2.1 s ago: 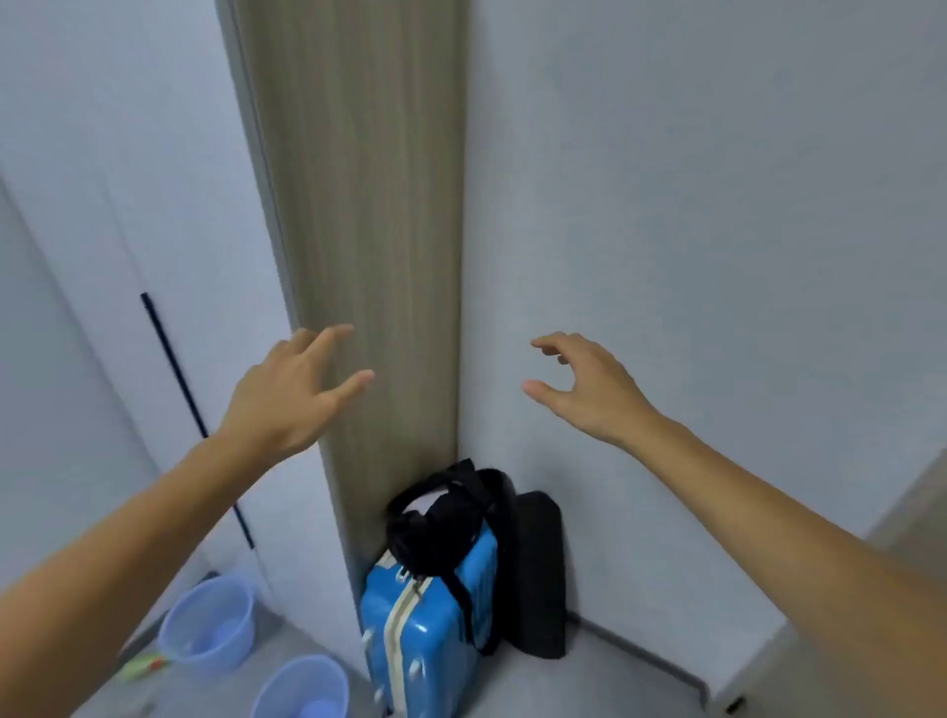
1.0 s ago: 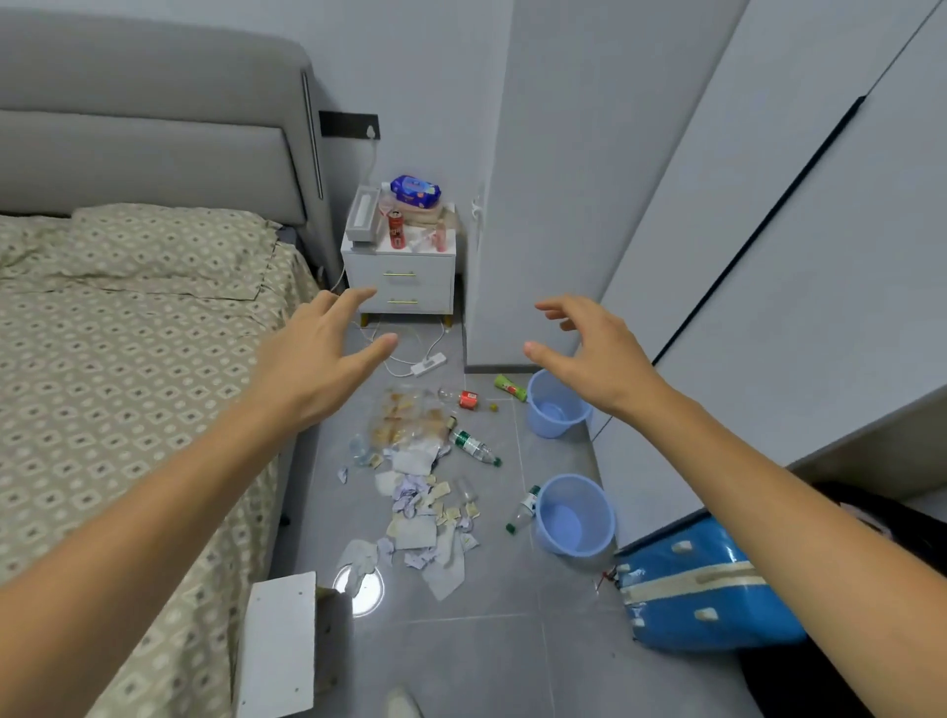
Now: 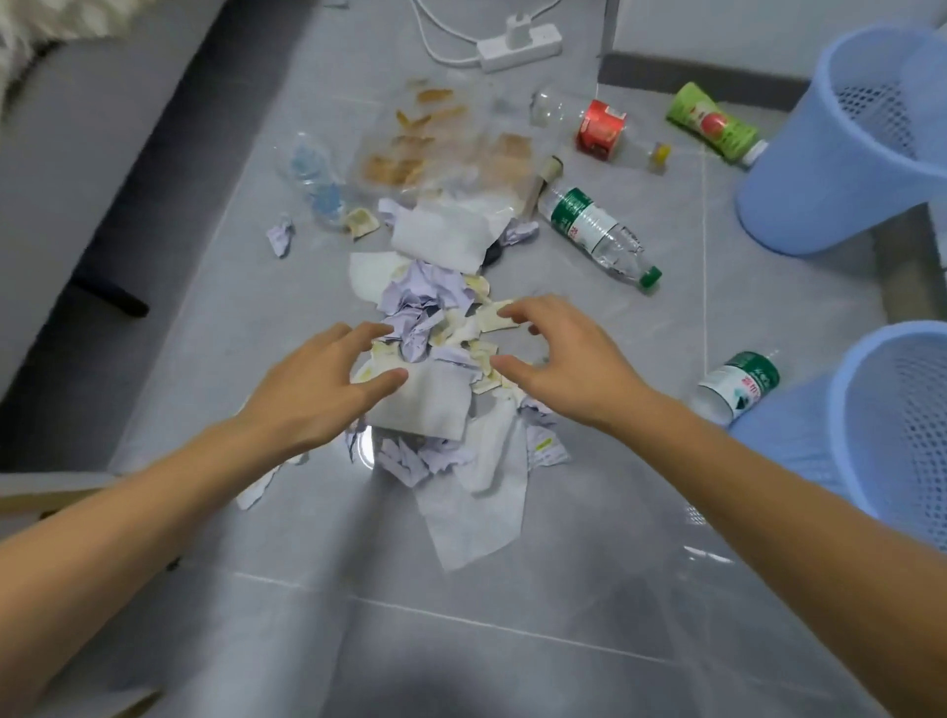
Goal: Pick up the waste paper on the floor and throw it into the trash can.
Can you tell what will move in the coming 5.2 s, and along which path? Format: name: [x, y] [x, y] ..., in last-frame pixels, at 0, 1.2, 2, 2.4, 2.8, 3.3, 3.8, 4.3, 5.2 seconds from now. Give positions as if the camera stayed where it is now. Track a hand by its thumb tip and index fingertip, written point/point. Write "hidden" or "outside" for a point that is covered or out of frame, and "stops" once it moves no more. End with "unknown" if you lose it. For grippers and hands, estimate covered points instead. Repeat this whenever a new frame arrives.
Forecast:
crumpled white tissue: [259, 486] [283, 428] [875, 332] outside hidden hidden hidden hidden hidden
crumpled lavender paper: [355, 437] [333, 450] outside outside [907, 496] hidden hidden hidden hidden
white paper napkin: [429, 397] [429, 397] [429, 397] [429, 397] [429, 397] [429, 397] [458, 393] [421, 400] outside
small lavender paper ball: [536, 410] [536, 410] [536, 410] [536, 410] [536, 410] [536, 410] [539, 405] [548, 409] outside
left hand: [401, 367]/[393, 330] [284, 451]/[279, 429] [779, 333]/[805, 316] outside [879, 335]/[881, 288] [418, 392]/[413, 374] [469, 430]/[476, 368] [416, 406]/[424, 397] outside
right hand: [492, 357]/[499, 319] [344, 442]/[328, 417] [928, 401]/outside outside [932, 385]/outside [540, 417]/[536, 391] [534, 415]/[534, 398] [535, 418]/[539, 405] outside

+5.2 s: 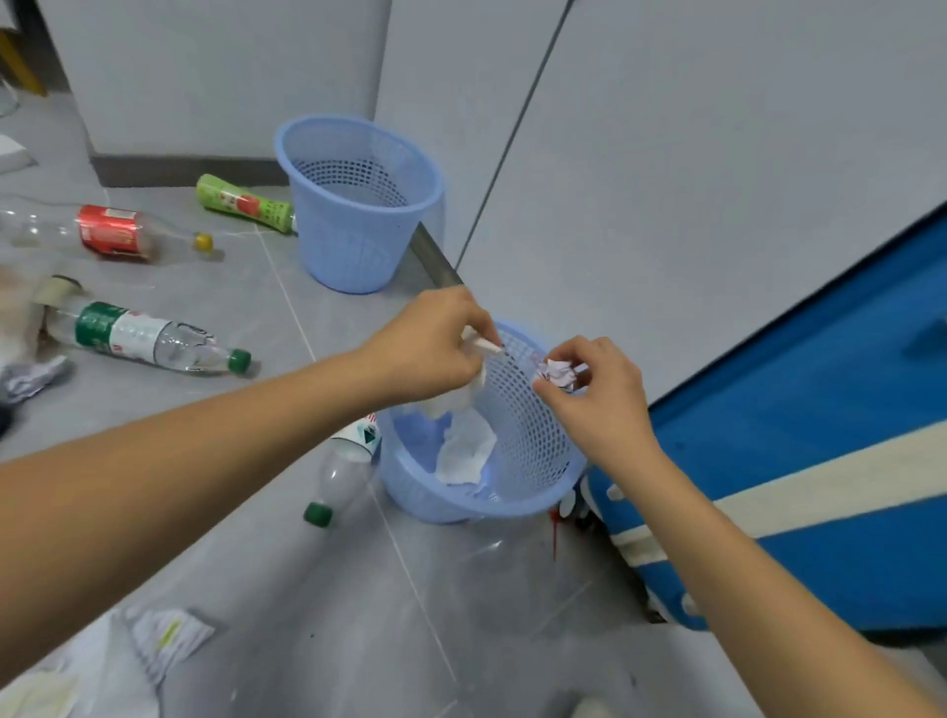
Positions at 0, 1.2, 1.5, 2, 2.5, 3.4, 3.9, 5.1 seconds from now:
yellowish paper sachet: hidden hidden [224, 541] [497, 388] hidden hidden hidden hidden
left hand: [474, 354]/[499, 345] [104, 585]/[110, 562] [105, 581]/[91, 572] [436, 393]/[453, 342] outside outside outside [55, 443]/[40, 437]
right hand: [537, 380]/[547, 368] [185, 562]/[157, 544] [226, 549]/[197, 548] [487, 380]/[484, 356] [108, 583]/[82, 559] outside outside [273, 378]/[248, 365]

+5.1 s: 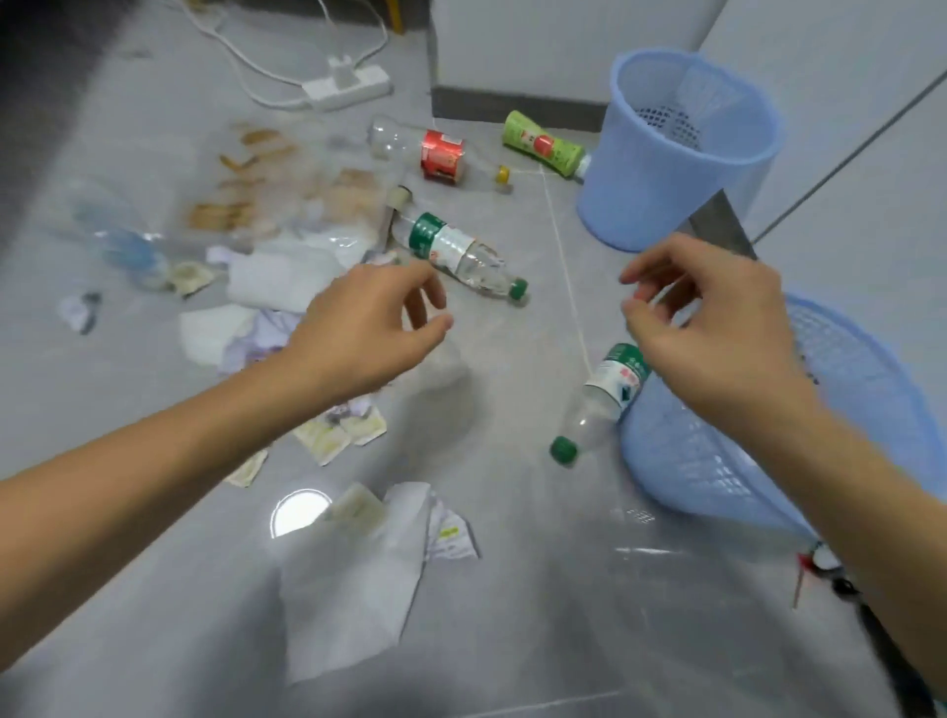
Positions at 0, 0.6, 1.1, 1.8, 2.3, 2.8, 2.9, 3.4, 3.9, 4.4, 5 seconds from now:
bunch of yellowish sachets: [249, 468] [249, 468] [254, 453] [258, 396] [698, 289] hidden hidden hidden hidden hidden hidden
lavender paper wad with sachets: [349, 410] [349, 410] [322, 444] [404, 403] [816, 300] [763, 430] [763, 430] hidden hidden hidden hidden
crumpled lavender paper: [252, 398] [252, 398] [252, 398] [252, 398] [252, 398] [252, 398] [252, 398] [252, 398] [275, 405] [303, 437] [833, 355]
bunch of yellowish sachets: [293, 405] [293, 405] [293, 405] [293, 405] [293, 405] [293, 405] [293, 405] [293, 405] [293, 425] [331, 416] [883, 378]
left hand: [452, 314]/[440, 306] [226, 495]/[226, 450] [254, 477]/[246, 470] [269, 412]/[270, 398] [709, 305]/[727, 290] [784, 370]/[806, 327] [681, 334]/[688, 300] [255, 420]/[249, 389] [277, 436]/[281, 408] [288, 444]/[285, 436] [837, 382]/[848, 353]
right hand: [641, 306]/[627, 288] [339, 444]/[310, 391] [323, 454]/[310, 430] [389, 422]/[376, 409] [779, 316]/[799, 309] [812, 405]/[831, 361] [781, 356]/[789, 323] [357, 426]/[346, 382] [339, 423]/[327, 405] [379, 420]/[365, 406] [824, 385]/[840, 359]

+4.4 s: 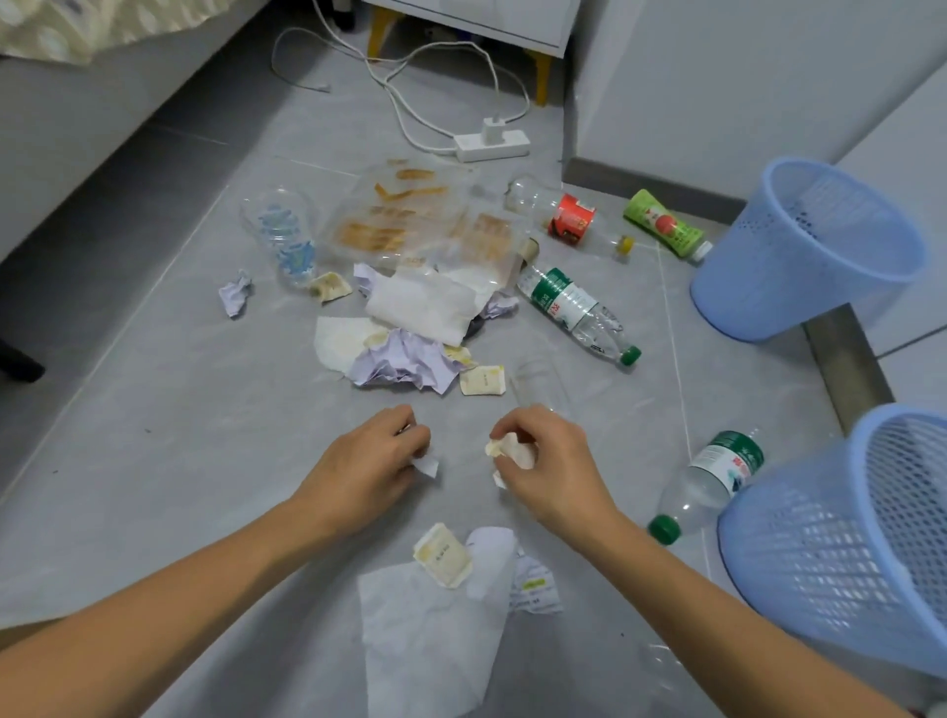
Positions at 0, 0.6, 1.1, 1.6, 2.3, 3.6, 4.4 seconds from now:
crumpled lavender paper: [423, 460] outside hidden hidden hidden hidden hidden
bunch of yellowish sachets: [511, 453] outside hidden hidden hidden hidden hidden
large white napkin with sachet: [429, 629] [429, 629] [429, 629] [468, 626] [736, 491] hidden hidden
crumpled printed paper: [533, 585] [533, 585] [533, 585] [514, 574] [809, 423] hidden hidden
large crumpled lavender paper: [405, 361] [405, 361] [405, 361] [405, 361] [405, 361] [405, 361] [396, 443]
yellowish paper sachet: [482, 380] [482, 380] [482, 380] [482, 380] [482, 380] [482, 380] [473, 432]
left hand: [407, 464]/[409, 456] outside [599, 487]/[589, 472] [458, 714]/[464, 595] [718, 478]/[753, 475] [404, 390]/[409, 346] [386, 454]/[387, 440]
right hand: [502, 460]/[494, 444] outside [647, 497]/[633, 470] [523, 600]/[492, 548] [821, 441]/[838, 449] [476, 407]/[469, 362] [481, 433]/[474, 430]

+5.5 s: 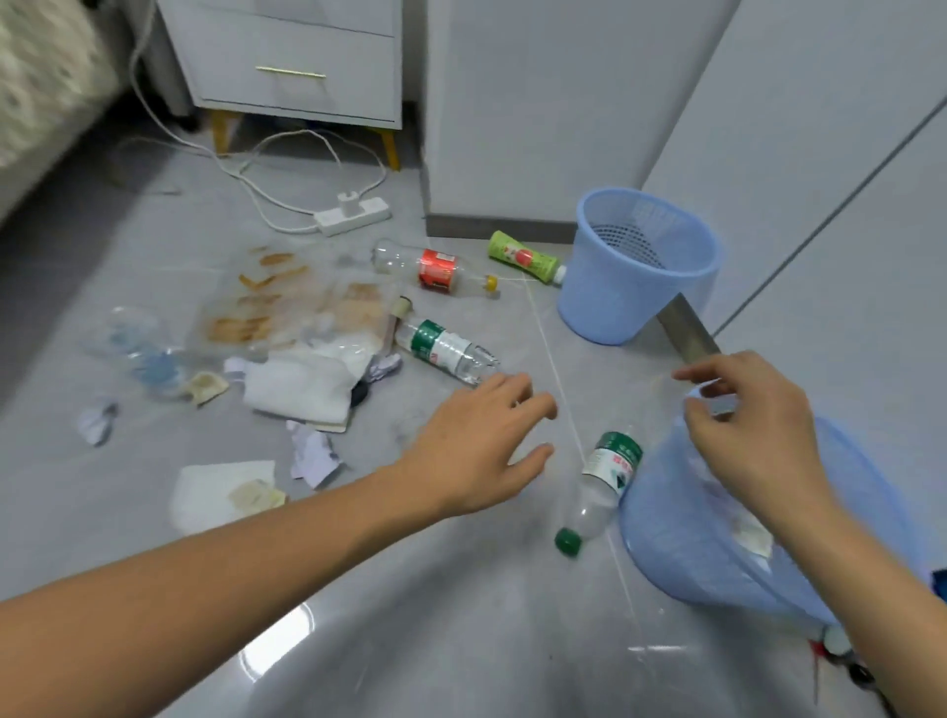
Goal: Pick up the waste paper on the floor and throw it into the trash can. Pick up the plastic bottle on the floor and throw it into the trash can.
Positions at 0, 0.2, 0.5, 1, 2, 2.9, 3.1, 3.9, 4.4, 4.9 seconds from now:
small white napkin with sachet: [225, 496] [225, 496] [225, 496] [240, 522] [783, 466] hidden hidden hidden hidden hidden
crumpled lavender paper: [312, 454] [312, 454] [312, 454] [340, 511] hidden hidden hidden hidden hidden hidden
clear plastic cup: [431, 444] [431, 444] [431, 444] [431, 444] [431, 444] [431, 444] [431, 444] [431, 444] [490, 408] [640, 118]
green-capped water bottle: [601, 489] [601, 489] [601, 489] [601, 489] [601, 489] [601, 489] [601, 489] [601, 489] [611, 420] [740, 99]
left hand: [551, 448]/[549, 414] [325, 464]/[320, 444] [246, 521]/[232, 460] [256, 541]/[238, 541] [781, 475]/[761, 424] outside outside [399, 458]/[465, 440] [477, 422]/[500, 378] [675, 78]/[656, 56]
right hand: [696, 405]/[677, 380] [435, 451]/[416, 426] [295, 500]/[263, 443] [347, 506]/[330, 506] [791, 476]/[782, 449] outside/[931, 200] outside [547, 521]/[555, 505] [581, 455]/[578, 437] [754, 73]/[753, 70]

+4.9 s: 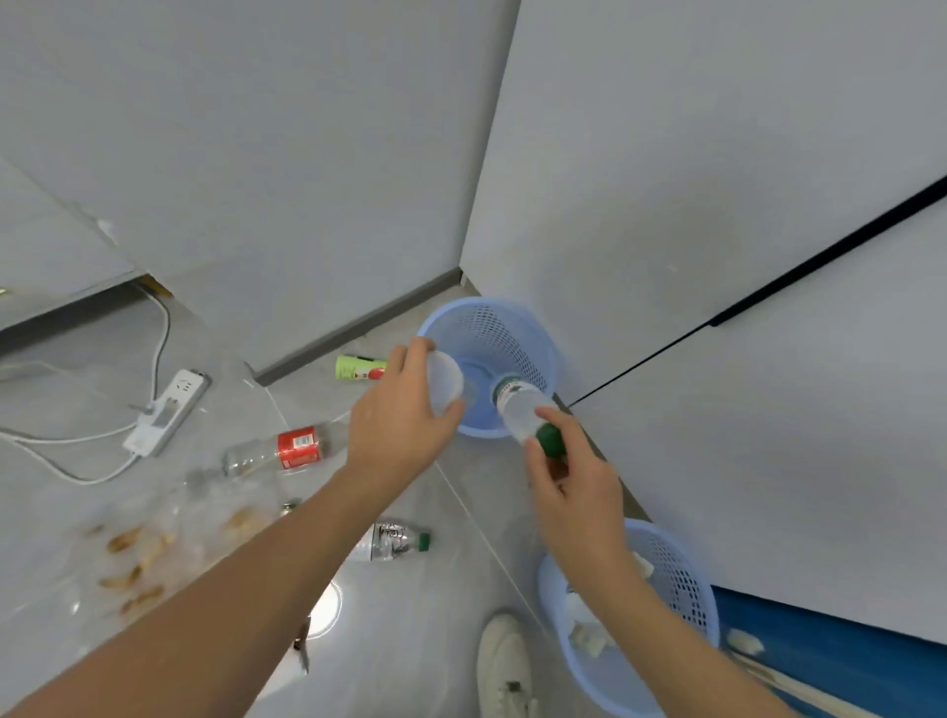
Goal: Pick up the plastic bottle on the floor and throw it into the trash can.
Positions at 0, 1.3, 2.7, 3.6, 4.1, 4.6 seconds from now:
green-capped water bottle: [528, 415] hidden hidden [448, 467] hidden hidden
green-capped water bottle: [382, 542] [382, 542] [382, 542] [382, 542] [382, 542] [355, 541]
left hand: [461, 393]/[432, 349] outside outside [450, 698]/[426, 641] outside outside
right hand: [533, 445]/[532, 419] outside outside [543, 663]/[537, 640] [356, 593]/[349, 561] [370, 573]/[367, 535]

